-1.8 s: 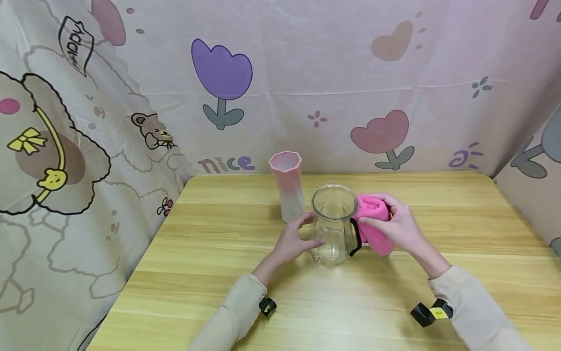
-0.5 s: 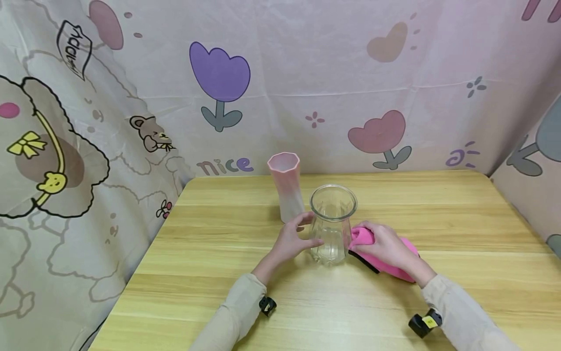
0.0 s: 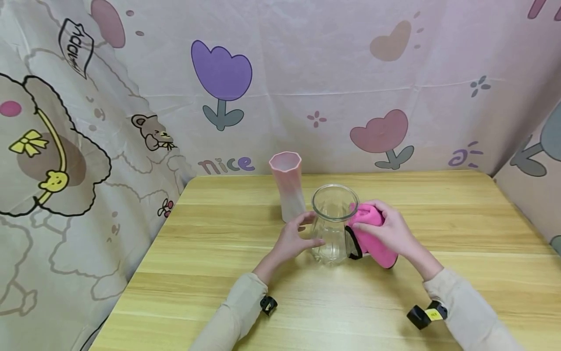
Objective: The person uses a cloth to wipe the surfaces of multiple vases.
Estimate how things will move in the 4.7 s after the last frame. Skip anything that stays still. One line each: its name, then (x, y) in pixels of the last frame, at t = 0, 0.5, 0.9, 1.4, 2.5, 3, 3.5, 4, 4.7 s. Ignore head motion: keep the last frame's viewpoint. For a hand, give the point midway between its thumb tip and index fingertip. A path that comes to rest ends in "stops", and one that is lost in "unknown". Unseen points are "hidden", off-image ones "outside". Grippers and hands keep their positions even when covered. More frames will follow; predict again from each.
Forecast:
pink cloth: (372, 237) (377, 223) (371, 233) (375, 246) (372, 239) (379, 229) (387, 234) stops
left hand: (316, 229) (316, 228) (316, 229) (316, 229) (316, 229) (317, 229) (323, 224) (328, 226) (319, 222)
right hand: (353, 217) (364, 204) (355, 214) (350, 228) (353, 221) (370, 207) (377, 210) (375, 210) (374, 213)

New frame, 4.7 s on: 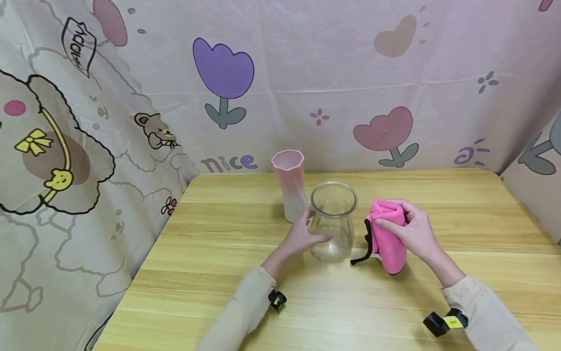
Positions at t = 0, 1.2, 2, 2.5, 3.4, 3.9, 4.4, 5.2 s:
pink cloth: (387, 236) (372, 227) (386, 252) (374, 237) (377, 222) (375, 239) (381, 254) (382, 250)
right hand: (377, 212) (356, 208) (352, 240) (355, 219) (367, 200) (355, 218) (354, 236) (354, 232)

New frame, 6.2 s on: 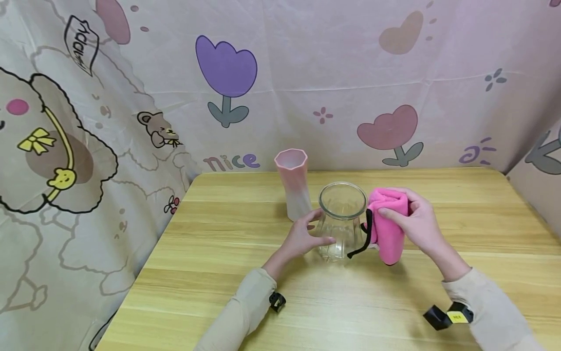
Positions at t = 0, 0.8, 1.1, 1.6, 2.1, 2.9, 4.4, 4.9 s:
clear glass vase: (339, 223) (348, 211) (349, 207) (357, 196) (361, 191) stops
pink cloth: (387, 225) (400, 230) (400, 232) (395, 233) (395, 237) (400, 240) stops
left hand: (325, 225) (336, 210) (340, 204) (348, 195) (353, 190) (338, 210) (287, 191) (288, 192)
right hand: (377, 201) (393, 204) (390, 205) (385, 207) (386, 210) (390, 213) stops

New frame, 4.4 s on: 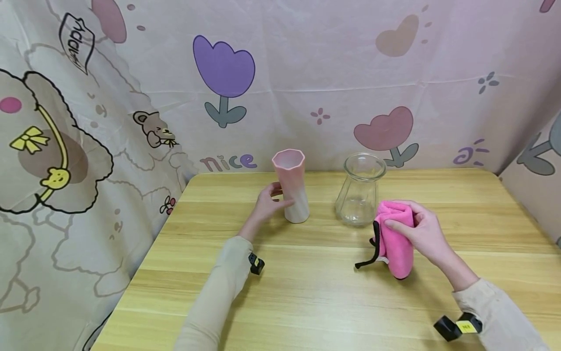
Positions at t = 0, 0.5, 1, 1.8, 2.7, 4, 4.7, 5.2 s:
pink and white vase: (292, 186) (293, 187) (300, 197) (322, 218) stops
pink cloth: (395, 240) (395, 240) (397, 241) (394, 241) (366, 216) (364, 250) (368, 254) (359, 237)
left hand: (284, 192) (285, 192) (292, 202) (313, 224) (315, 227) stops
right hand: (383, 213) (383, 214) (385, 215) (382, 216) (352, 197) (335, 232) (334, 242) (339, 221)

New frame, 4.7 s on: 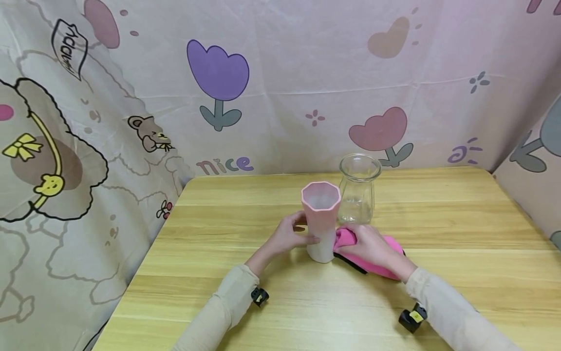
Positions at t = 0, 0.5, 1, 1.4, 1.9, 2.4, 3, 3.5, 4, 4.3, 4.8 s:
pink cloth: (365, 254) (355, 238) (355, 222) (352, 222) (352, 242) (363, 254) (362, 255) (357, 231) (368, 227) stops
right hand: (330, 243) (335, 221) (343, 211) (341, 219) (335, 231) (331, 242) (332, 240) (340, 213) (355, 205) (360, 205) (361, 206)

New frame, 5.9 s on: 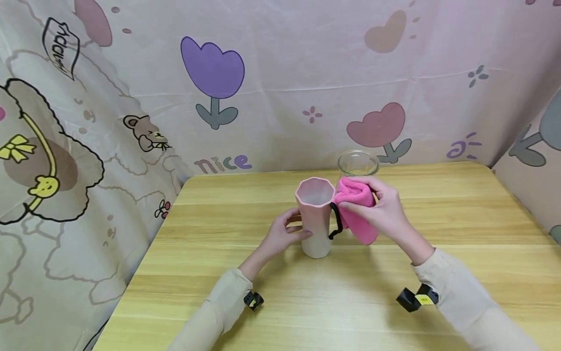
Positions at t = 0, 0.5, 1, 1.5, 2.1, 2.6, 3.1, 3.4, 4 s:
pink cloth: (356, 210) (351, 228) (356, 249) (362, 254) (351, 234) (354, 216) (352, 224) (351, 238) (361, 254)
right hand: (341, 194) (331, 213) (325, 234) (325, 246) (330, 215) (338, 197) (334, 205) (327, 219) (324, 244)

